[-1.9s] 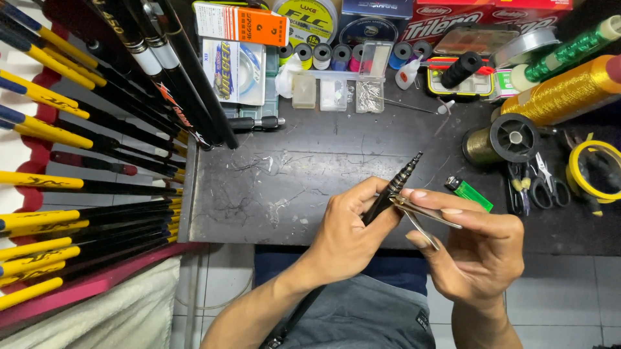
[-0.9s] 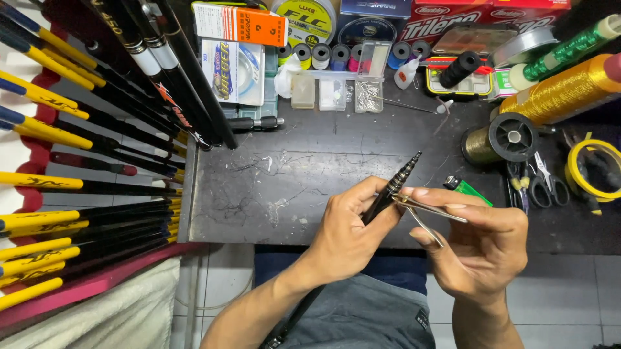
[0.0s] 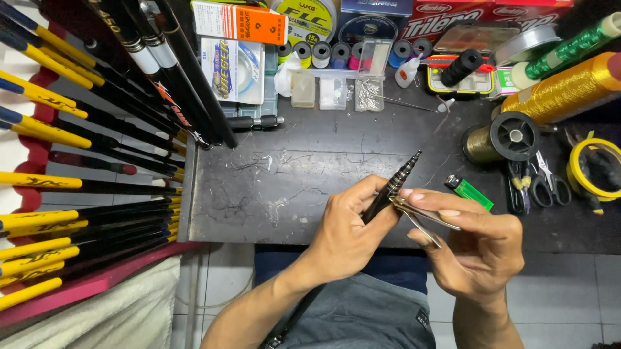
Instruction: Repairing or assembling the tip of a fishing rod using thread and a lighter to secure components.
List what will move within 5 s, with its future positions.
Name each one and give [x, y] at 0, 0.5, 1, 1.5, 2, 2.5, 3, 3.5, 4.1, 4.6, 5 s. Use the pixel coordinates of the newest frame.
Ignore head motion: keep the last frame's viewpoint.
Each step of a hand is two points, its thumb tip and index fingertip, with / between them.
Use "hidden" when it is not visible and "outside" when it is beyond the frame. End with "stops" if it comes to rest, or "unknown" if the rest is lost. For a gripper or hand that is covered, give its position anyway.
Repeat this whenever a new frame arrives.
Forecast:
black telescopic fishing rod: [374, 208] [365, 206] [336, 202] [300, 198] [279, 198] [290, 207] [329, 209] [362, 201] [359, 188] [368, 193] [371, 199]
metal nail clipper: [419, 215] [438, 202] [411, 156] stops
left hand: [402, 203]/[403, 205] [399, 198]/[393, 206] [367, 188]/[367, 189] [331, 183]/[326, 188] [307, 183]/[303, 191] [321, 193]/[318, 196] [364, 198]/[356, 204] [400, 196]/[392, 201] [394, 181]/[387, 188] [395, 201]/[363, 198] [381, 185]/[394, 192]
right hand: [416, 238]/[453, 218] [434, 216]/[475, 203] [405, 162]/[422, 141] [431, 244]/[419, 254] [517, 295]/[508, 300] [543, 330]/[535, 337] [573, 348]/[557, 331] [487, 334]/[472, 318] [424, 200]/[414, 202] [461, 194]/[454, 197] [470, 192]/[461, 197]

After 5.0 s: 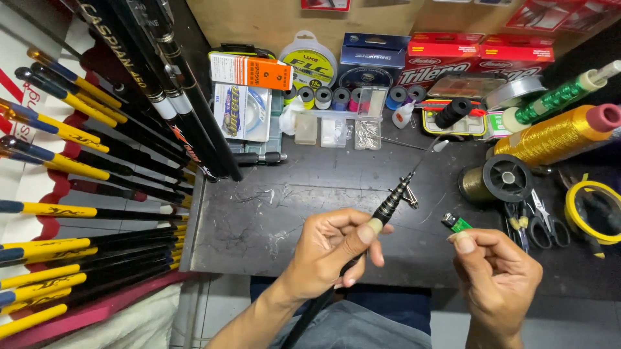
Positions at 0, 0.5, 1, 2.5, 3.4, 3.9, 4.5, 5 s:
black telescopic fishing rod: [364, 242] [369, 247] [373, 255] [329, 232] [306, 267] [309, 269] [308, 263] [319, 266]
left hand: [372, 230]/[386, 236] [382, 235]/[397, 242] [388, 243]/[385, 264] [342, 226]/[337, 208] [319, 263]/[307, 247] [323, 264]/[314, 249] [321, 261]/[312, 246] [332, 264]/[323, 246]
right hand: [462, 237]/[454, 241] [468, 239]/[460, 240] [471, 248]/[463, 249] [469, 268]/[462, 274] [395, 200]/[402, 189] [370, 187]/[372, 183] [373, 184]/[374, 185] [484, 178]/[490, 182]

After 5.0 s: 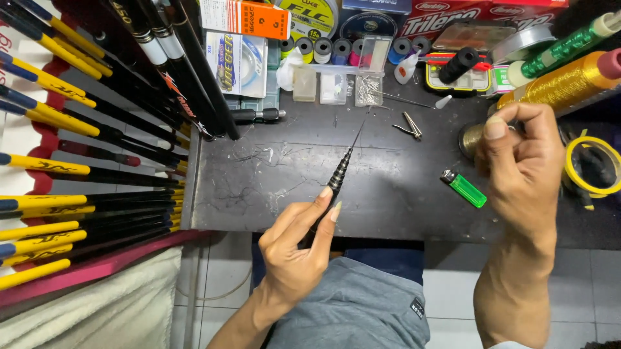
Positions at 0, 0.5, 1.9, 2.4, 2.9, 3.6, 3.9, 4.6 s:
black telescopic fishing rod: [322, 213] [339, 206] [360, 211] [385, 219] [377, 224] [381, 222] [387, 224] [386, 226]
left hand: [335, 211]/[326, 193] [354, 204]/[347, 185] [374, 207]/[371, 185] [395, 223]/[395, 202] [421, 256]/[390, 196] [393, 216]/[400, 196] [398, 215]/[408, 199] [399, 222]/[418, 204]
right hand: [492, 120]/[497, 126] [488, 154]/[487, 101] [540, 118]/[551, 109] [380, 191]/[381, 199] [414, 221]/[410, 230] [427, 209]/[431, 206] [436, 195]/[450, 186] [422, 179]/[438, 193]

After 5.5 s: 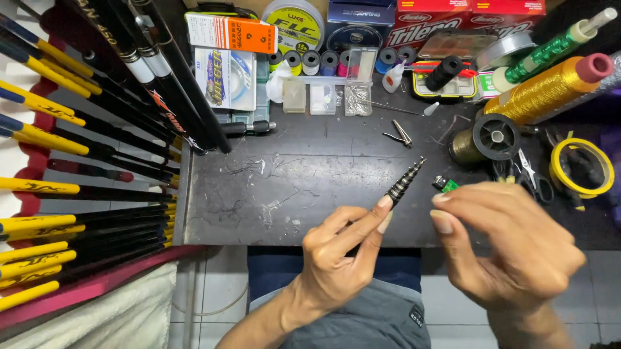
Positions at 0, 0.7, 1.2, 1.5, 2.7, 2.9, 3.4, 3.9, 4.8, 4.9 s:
black telescopic fishing rod: [371, 227] [352, 214] [353, 216] [354, 218] [345, 207] [350, 211] [354, 214] [353, 212] [360, 216] [359, 215]
left hand: [382, 219]/[386, 201] [361, 214]/[360, 193] [354, 222]/[358, 199] [355, 216]/[346, 177] [366, 213]/[347, 213] [364, 214]/[357, 229] [359, 214]/[368, 221] [365, 219]/[348, 225] [361, 208]/[382, 230] [368, 226]/[369, 218]
right hand: [442, 206]/[443, 208] [409, 227]/[403, 229] [433, 221]/[430, 221] [435, 218]/[431, 218] [449, 226]/[443, 225] [446, 216]/[441, 216] [446, 215]/[440, 215] [453, 218]/[447, 219] [446, 216]/[442, 218] [447, 216]/[441, 216]

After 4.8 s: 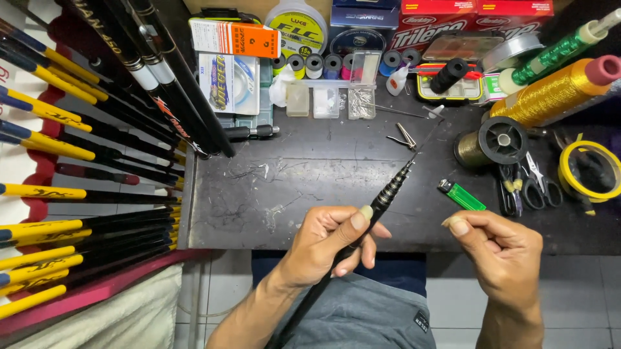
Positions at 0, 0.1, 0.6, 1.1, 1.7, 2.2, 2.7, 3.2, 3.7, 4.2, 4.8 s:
black telescopic fishing rod: [366, 223] [364, 222] [366, 223] [369, 229] [358, 232] [301, 238] [297, 238] [320, 254] [333, 238] [346, 234] [336, 233]
thin strand of thread: hidden hidden hidden hidden hidden hidden hidden hidden [386, 195] [395, 163] [385, 162]
left hand: [366, 215]/[388, 238] [373, 234]/[375, 225] [377, 233]/[380, 223] [373, 220]/[393, 236] [373, 213]/[379, 250] [315, 206]/[325, 244] [306, 209]/[318, 244] [335, 229]/[341, 261] [346, 225]/[348, 258] [357, 220]/[354, 251] [349, 215]/[346, 248]
right hand: [453, 223]/[449, 224] [454, 223]/[448, 223] [453, 222]/[448, 223] [447, 223]/[442, 224] [437, 237]/[430, 240] [483, 261]/[473, 263] [511, 288]/[505, 290] [511, 256]/[504, 242] [394, 204]/[389, 196] [406, 146]/[410, 154] [412, 159]/[417, 171]

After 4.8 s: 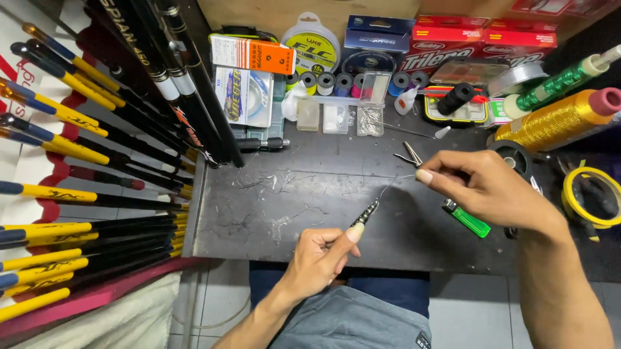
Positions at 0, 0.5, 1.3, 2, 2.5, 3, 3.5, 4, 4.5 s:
black telescopic fishing rod: [343, 248] [332, 236] [337, 240] [337, 244] [354, 252] [338, 241] [345, 243] [348, 240] [352, 242]
thin strand of thread: [394, 180] [393, 215] [405, 240] [391, 232] [393, 232] [394, 231] [405, 236] [409, 243] [410, 236]
left hand: [357, 231]/[353, 264] [345, 218]/[349, 250] [350, 213]/[359, 248] [351, 215]/[361, 253] [369, 226]/[376, 265] [348, 214]/[360, 257] [354, 218]/[366, 262] [358, 213]/[369, 252] [359, 215]/[377, 263]
right hand: [421, 179]/[426, 190] [441, 216]/[440, 222] [463, 270]/[456, 267] [438, 237]/[431, 232] [407, 256]/[359, 248] [441, 248]/[435, 255] [457, 249]/[455, 252] [468, 274]/[470, 269] [460, 246]/[458, 251]

